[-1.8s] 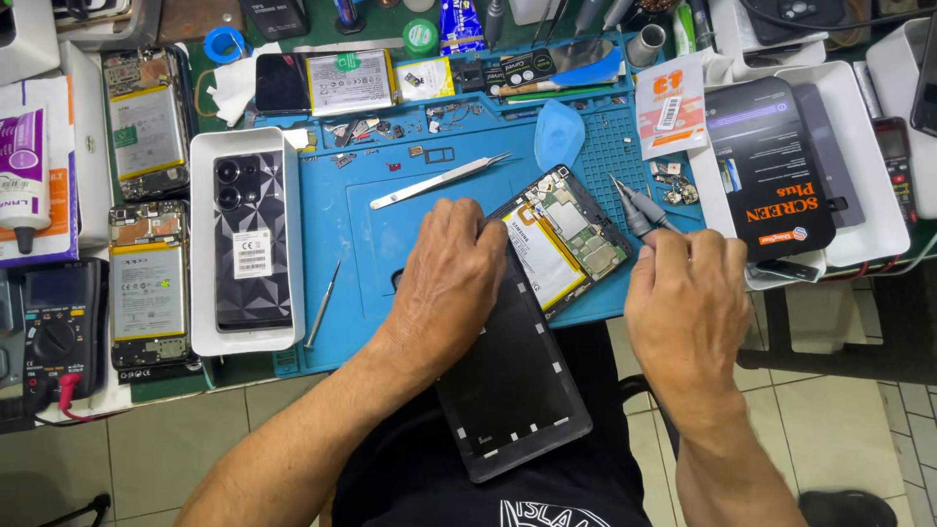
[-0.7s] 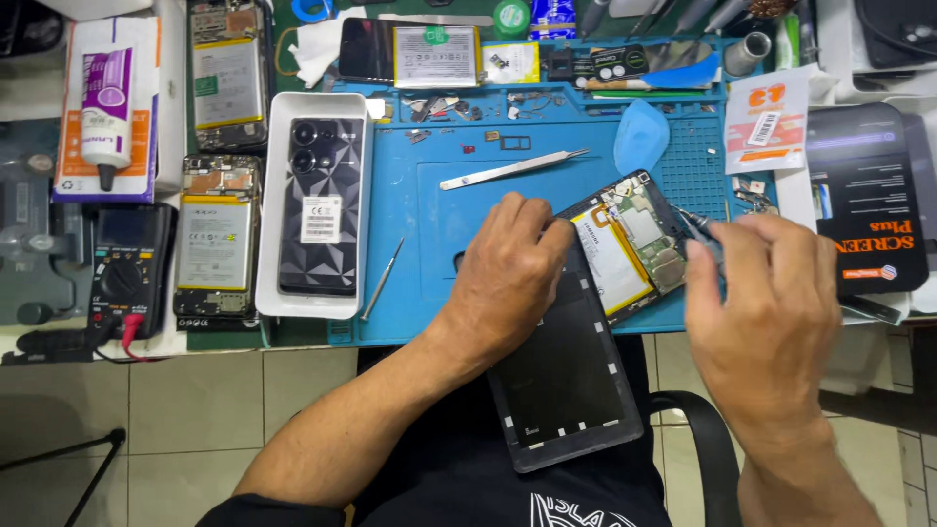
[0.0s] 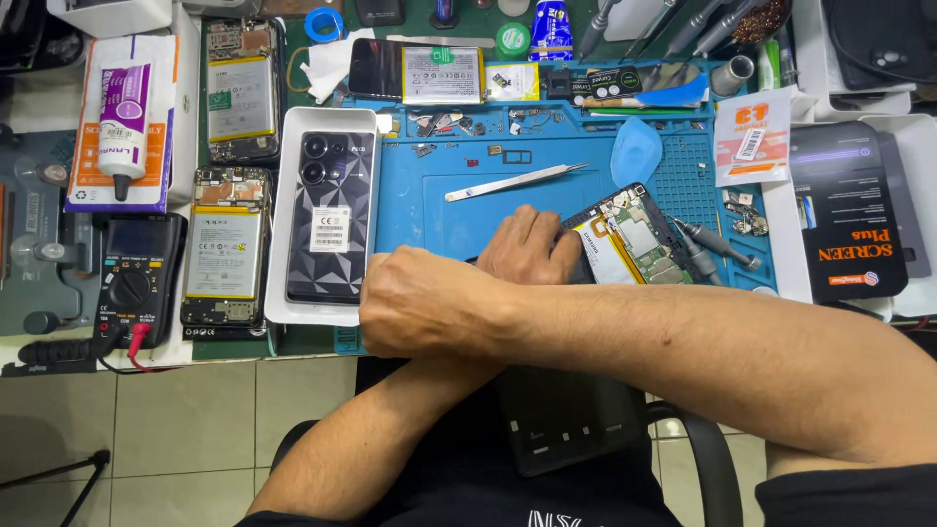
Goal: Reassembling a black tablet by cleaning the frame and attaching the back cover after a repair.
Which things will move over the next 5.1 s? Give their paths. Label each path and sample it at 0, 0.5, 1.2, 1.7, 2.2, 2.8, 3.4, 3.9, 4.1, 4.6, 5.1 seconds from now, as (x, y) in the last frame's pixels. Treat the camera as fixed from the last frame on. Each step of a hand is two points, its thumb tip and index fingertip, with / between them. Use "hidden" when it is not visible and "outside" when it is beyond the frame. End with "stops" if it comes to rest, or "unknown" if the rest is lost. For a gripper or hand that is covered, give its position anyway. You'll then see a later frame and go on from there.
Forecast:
black tablet back cover: (568, 375) (559, 349) (564, 340) (561, 344) (562, 343) (558, 344) stops
thin metal pry tool: (486, 220) (600, 147) (630, 224) (627, 229) (624, 228) (624, 228) (612, 225) (618, 226) (614, 225) (612, 226) (621, 229)
left hand: (563, 217)/(563, 245) (552, 239)/(560, 231) (568, 226)/(571, 222) (571, 231)/(572, 231) (575, 233)/(580, 228) (574, 236)/(579, 232) (569, 236)/(575, 230) (570, 236)/(573, 232) (570, 236)/(575, 232) (563, 238)/(575, 239) (561, 240)/(575, 237)
right hand: (377, 298)/(402, 316) (591, 206)/(592, 188) (609, 226)/(612, 221) (609, 227)/(614, 222) (608, 225)/(608, 223) (609, 226)/(610, 227) (600, 222)/(602, 224) (605, 223)/(606, 225) stops

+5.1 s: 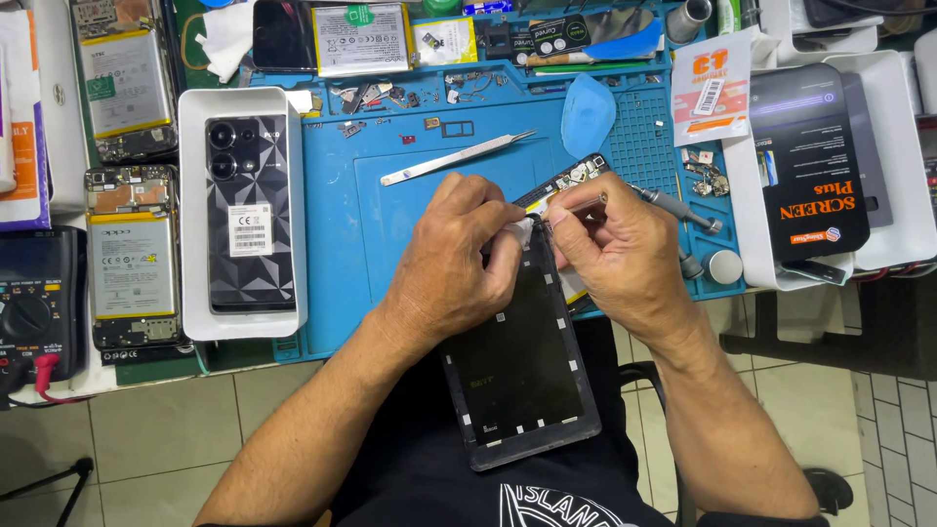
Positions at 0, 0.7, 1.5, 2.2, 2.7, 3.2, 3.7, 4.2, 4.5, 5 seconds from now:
thin metal pry tool: (571, 208) (561, 208) (561, 212) (552, 220) (557, 214) (556, 214) (555, 216) (553, 217) (554, 217) (629, 201)
left hand: (507, 225)/(523, 219) (507, 230)/(526, 223) (509, 229)/(524, 227) (513, 231)/(525, 231) (512, 232)/(524, 233) (512, 231)/(521, 234) (510, 234)/(522, 234) (511, 236)/(522, 233) (509, 235)/(523, 233) (529, 242)/(527, 217)
right hand: (553, 208)/(554, 210) (544, 205)/(547, 208) (545, 209)/(546, 215) (538, 219)/(538, 227) (543, 212)/(540, 217) (545, 213)/(538, 215) (543, 214)/(538, 217) (542, 214)/(537, 216) (543, 216)/(537, 215) (615, 198)/(614, 200)

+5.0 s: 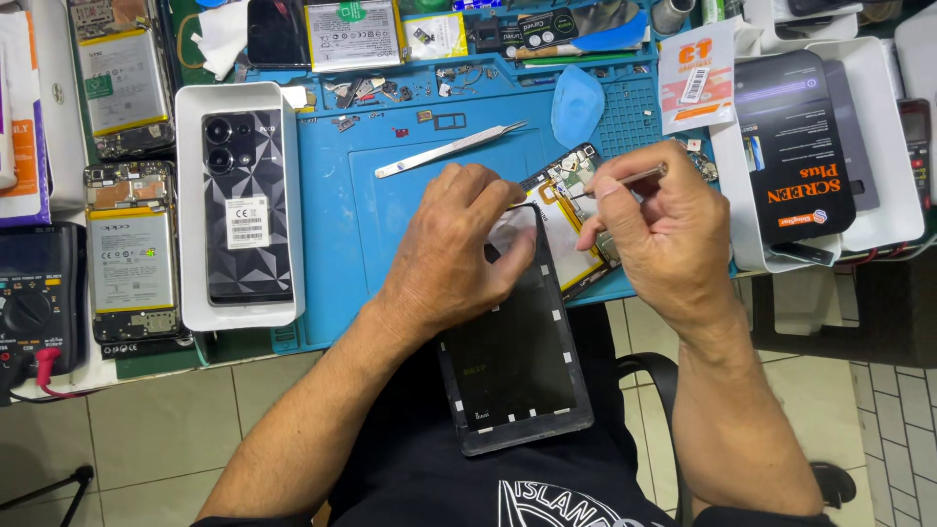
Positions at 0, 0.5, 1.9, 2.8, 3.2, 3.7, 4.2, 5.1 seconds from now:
black tablet back cover: (505, 334) (504, 337) (497, 331) (498, 339) (469, 336) (497, 337) (486, 332) (458, 326)
thin metal pry tool: (618, 183) (572, 297) (538, 286) (341, 251) (299, 267) stops
white cleaning tissue: (512, 209) (500, 212) (62, 119) (95, 175) stops
left hand: (523, 228)/(520, 204) (495, 202)/(493, 214) (18, 123)/(23, 114) (470, 383)/(445, 423) (454, 394)/(419, 438) (471, 407)/(431, 457) (459, 403)/(417, 463) (435, 388)/(397, 444)
right hand: (605, 181)/(604, 183) (565, 288)/(556, 288) (547, 276)/(540, 281) (331, 193)/(387, 215) (558, 241)/(550, 226) (545, 244)/(538, 225) (533, 274)/(523, 213) (514, 296)/(514, 220)

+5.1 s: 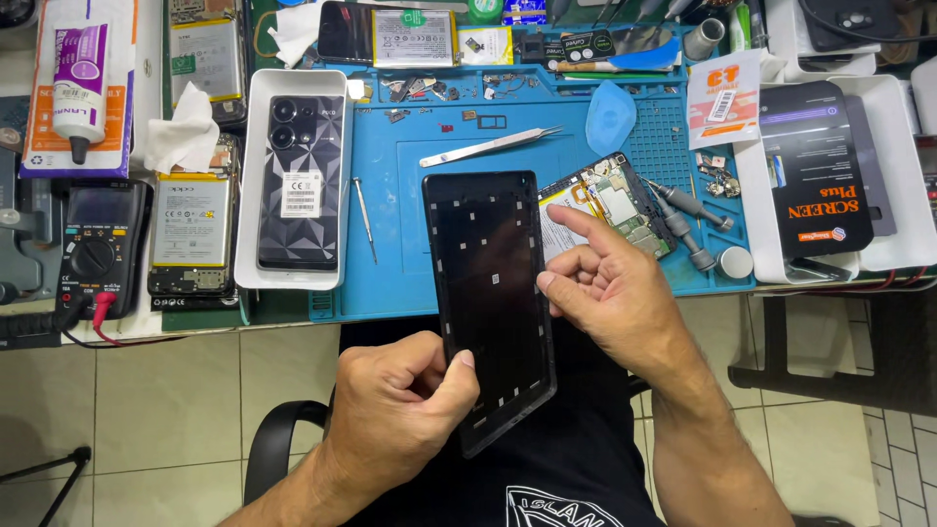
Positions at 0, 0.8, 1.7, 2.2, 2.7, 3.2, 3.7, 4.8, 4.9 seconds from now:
black tablet back cover: (490, 300) (469, 303) (442, 157) (456, 170) (485, 190) (499, 194) stops
black tablet body with screen and battery: (583, 227) (583, 227) (582, 256) (601, 253) (637, 229) (613, 196) (591, 186) (563, 188) (561, 187)
left hand: (465, 355)/(427, 403) (429, 390)/(514, 327) (423, 183)/(471, 212) (436, 209)/(488, 234) (456, 238)/(530, 245) (494, 256)/(539, 240) (500, 261)/(543, 219) (500, 267)/(537, 197) (506, 268)/(535, 195)
right hand: (543, 281)/(547, 211) (512, 291)/(530, 239) (600, 314)/(568, 305) (610, 274)/(616, 243) (658, 243)/(659, 212) (629, 212)/(627, 183) (610, 205)/(620, 205) (582, 207)/(613, 228) (579, 207)/(609, 231)

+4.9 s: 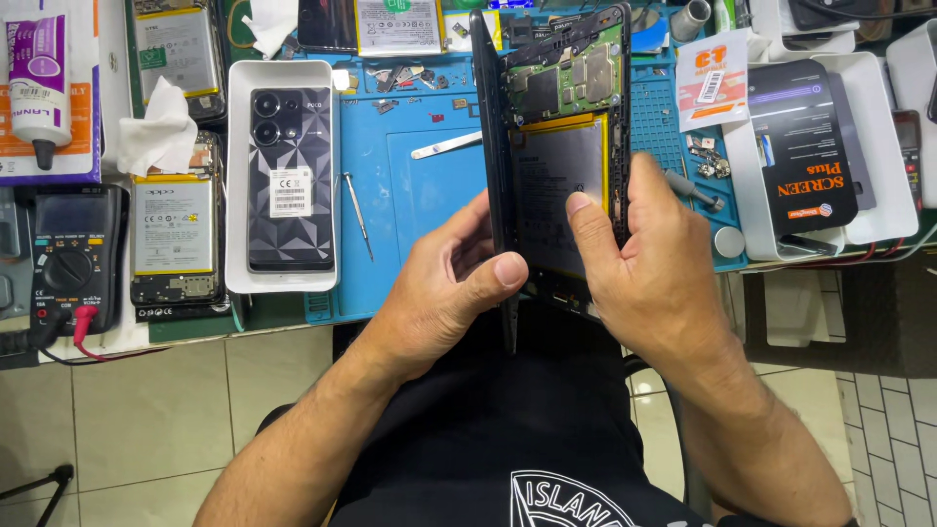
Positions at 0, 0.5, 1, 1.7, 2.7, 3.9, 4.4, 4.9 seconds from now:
black tablet back cover: (496, 186) (514, 188) (539, 189) (523, 199) (518, 210) (562, 185) (614, 155) (580, 195)
black tablet body with screen and battery: (564, 176) (555, 178) (554, 189) (531, 199) (530, 215) (571, 192) (620, 164) (580, 203)
left hand: (520, 262)/(538, 185) (538, 272)/(511, 182) (566, 275)/(562, 219) (535, 274)/(562, 230) (489, 287)/(548, 289) (465, 293)/(480, 244) (601, 194)/(615, 108) (526, 197)/(551, 147)
right hand: (582, 195)/(613, 219) (559, 214)/(578, 227) (568, 225)/(556, 144) (561, 166)/(560, 134) (620, 140)/(593, 113) (688, 154)/(676, 127) (700, 161)/(660, 123) (671, 181)/(630, 161)

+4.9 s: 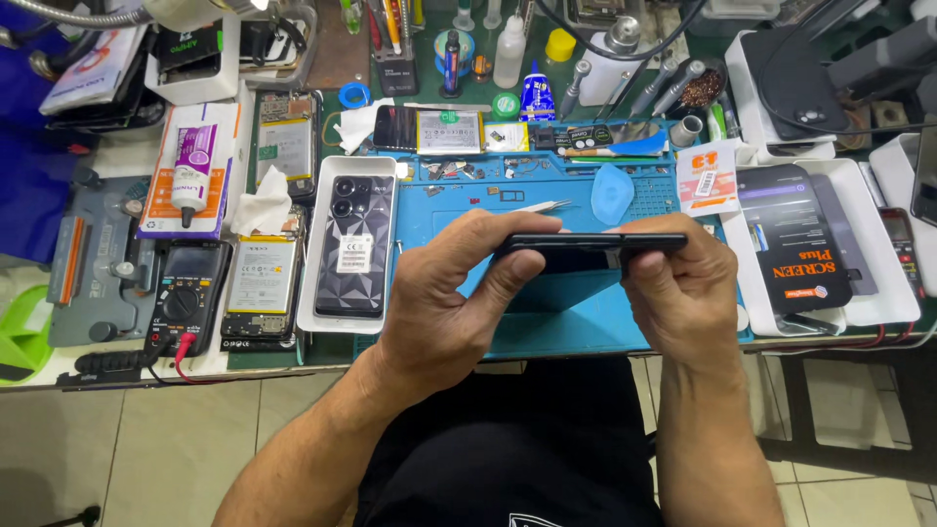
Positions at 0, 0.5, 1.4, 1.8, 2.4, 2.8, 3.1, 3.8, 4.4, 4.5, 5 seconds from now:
black tablet back cover: (578, 261) (556, 267) (559, 266) (559, 264) (554, 251) (530, 217) (522, 211) (524, 228) (522, 222) (521, 222) (512, 204)
black tablet body with screen and battery: (578, 266) (556, 273) (559, 271) (559, 268) (555, 255) (530, 217) (522, 211) (524, 228) (522, 222) (521, 222) (512, 204)
left hand: (535, 257)/(553, 226) (505, 255)/(524, 225) (508, 247)/(524, 230) (536, 248)/(542, 222) (556, 220)/(558, 198) (482, 189)/(501, 171) (473, 171)/(487, 157) (481, 206)/(496, 193) (482, 235)/(495, 225) (478, 237)/(490, 229) (471, 227)/(486, 218)
right hand: (649, 253)/(622, 239) (615, 258)/(593, 238) (607, 260)/(595, 234) (590, 250)/(591, 218) (587, 223)/(590, 192) (584, 219)/(572, 215) (577, 204)/(563, 207) (579, 224)/(565, 217) (578, 250)/(567, 254) (577, 249)/(566, 255) (564, 267)/(554, 282)

